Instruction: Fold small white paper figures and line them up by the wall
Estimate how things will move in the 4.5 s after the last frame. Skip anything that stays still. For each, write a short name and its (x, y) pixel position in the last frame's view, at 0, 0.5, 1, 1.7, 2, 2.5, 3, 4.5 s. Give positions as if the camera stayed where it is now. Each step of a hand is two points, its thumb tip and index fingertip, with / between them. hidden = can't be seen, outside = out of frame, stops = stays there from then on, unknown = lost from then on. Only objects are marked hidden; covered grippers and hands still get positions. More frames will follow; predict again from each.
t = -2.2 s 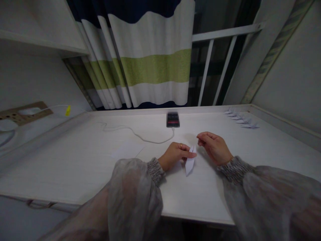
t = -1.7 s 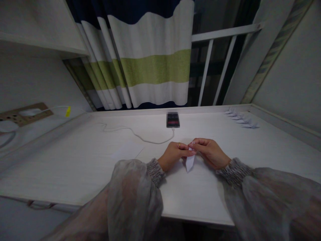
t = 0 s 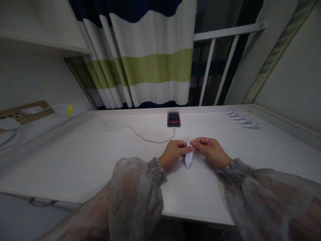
folded white paper figure: (189, 155) (188, 149) (190, 148) (190, 146) stops
left hand: (196, 148)/(191, 152) (193, 143)/(188, 141) (191, 144)/(179, 139) (188, 143)/(188, 140) (188, 144)/(189, 139) (191, 147)/(189, 141) (192, 148)/(189, 144) (191, 141)/(188, 142)

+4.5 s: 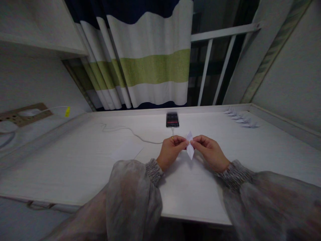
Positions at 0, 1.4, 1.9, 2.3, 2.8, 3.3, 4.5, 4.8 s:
folded white paper figure: (190, 147) (188, 151) (186, 151) (187, 154) (187, 154) (187, 153) (186, 143) (188, 141)
left hand: (190, 142)/(187, 143) (191, 143)/(190, 145) (189, 141)/(189, 146) (192, 142)/(188, 146) (190, 142)/(187, 147) (191, 143)/(186, 147) (185, 137)/(183, 143) (188, 138)/(185, 142)
right hand: (190, 142)/(192, 145) (188, 147)/(192, 148) (187, 147)/(190, 149) (187, 149)/(192, 151) (188, 147)/(190, 152) (183, 152)/(188, 157) (187, 146)/(187, 150) (190, 145)/(191, 150)

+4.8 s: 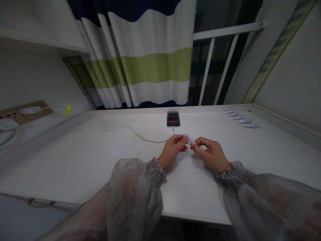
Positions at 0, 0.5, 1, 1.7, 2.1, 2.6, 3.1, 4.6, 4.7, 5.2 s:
folded white paper figure: (190, 141) (187, 140) (189, 143) (191, 148) (190, 147) (191, 147) (192, 145) (191, 138) stops
left hand: (189, 138)/(186, 141) (191, 140)/(190, 145) (186, 139)/(186, 143) (189, 142)/(186, 146) (189, 141)/(182, 138) (188, 145)/(188, 143) (190, 144)/(190, 141) (193, 145)/(186, 144) stops
right hand: (191, 145)/(192, 150) (193, 145)/(194, 147) (197, 143)/(190, 140) (194, 149)/(187, 145) (195, 147)/(188, 143) (195, 147)/(189, 145) (195, 145)/(190, 144) (193, 144)/(194, 144) (193, 144)/(194, 144) (191, 145)/(196, 142)

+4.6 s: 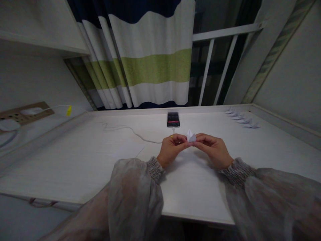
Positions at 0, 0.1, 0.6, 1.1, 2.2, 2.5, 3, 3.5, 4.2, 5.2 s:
folded white paper figure: (191, 137) (191, 137) (190, 138) (190, 139) (189, 144) (189, 144) (188, 148) (189, 146) (189, 147) (188, 140)
left hand: (192, 144)/(186, 143) (192, 144)/(187, 143) (193, 145)/(186, 135) (193, 146)/(188, 142) (191, 142)/(184, 148) (193, 142)/(187, 148) (191, 141)/(188, 150) (196, 147)/(189, 151) (191, 140)/(191, 149) (189, 141)/(184, 136)
right hand: (193, 144)/(194, 144) (193, 144)/(194, 143) (191, 145)/(196, 141) (190, 145)/(197, 143) (187, 150)/(189, 151) (187, 151)/(189, 153) (186, 153)/(190, 154) (187, 154)/(188, 154) (187, 153)/(193, 155) (191, 142)/(191, 146)

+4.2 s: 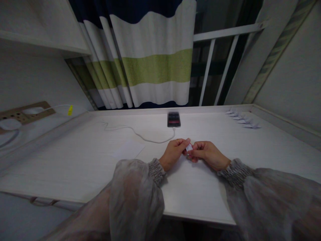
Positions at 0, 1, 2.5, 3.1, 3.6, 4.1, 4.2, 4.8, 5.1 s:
folded white paper figure: (189, 147) (189, 140) (189, 139) stops
left hand: (191, 140)/(191, 149) (189, 141)/(184, 136) (194, 145)/(191, 139) (192, 144)/(187, 140) (192, 145)/(187, 141) (192, 144)/(190, 140) (192, 144)/(190, 139) (190, 143)/(183, 139) (191, 142)/(184, 138)
right hand: (187, 154)/(194, 155) (191, 142)/(191, 146) (192, 142)/(194, 144) (192, 146)/(193, 144) (190, 148)/(193, 145) (191, 145)/(193, 144) stops

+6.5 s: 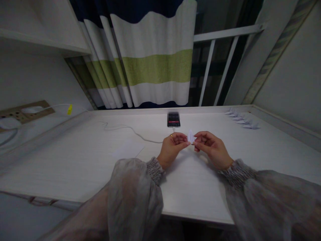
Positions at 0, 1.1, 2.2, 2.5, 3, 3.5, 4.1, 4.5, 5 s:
left hand: (192, 144)/(187, 138) (191, 146)/(188, 142) (193, 147)/(189, 144) (192, 145)/(185, 139) (192, 144)/(184, 137) (192, 145)/(182, 137) (193, 144)/(179, 136) (192, 142)/(180, 136) (192, 142)/(191, 142)
right hand: (194, 143)/(196, 138) (193, 144)/(193, 143) (196, 145)/(193, 146) (194, 144)/(195, 140) (193, 143)/(193, 145) (192, 143)/(192, 145) (192, 145)/(192, 149) (193, 144)/(193, 148) (191, 144)/(194, 148)

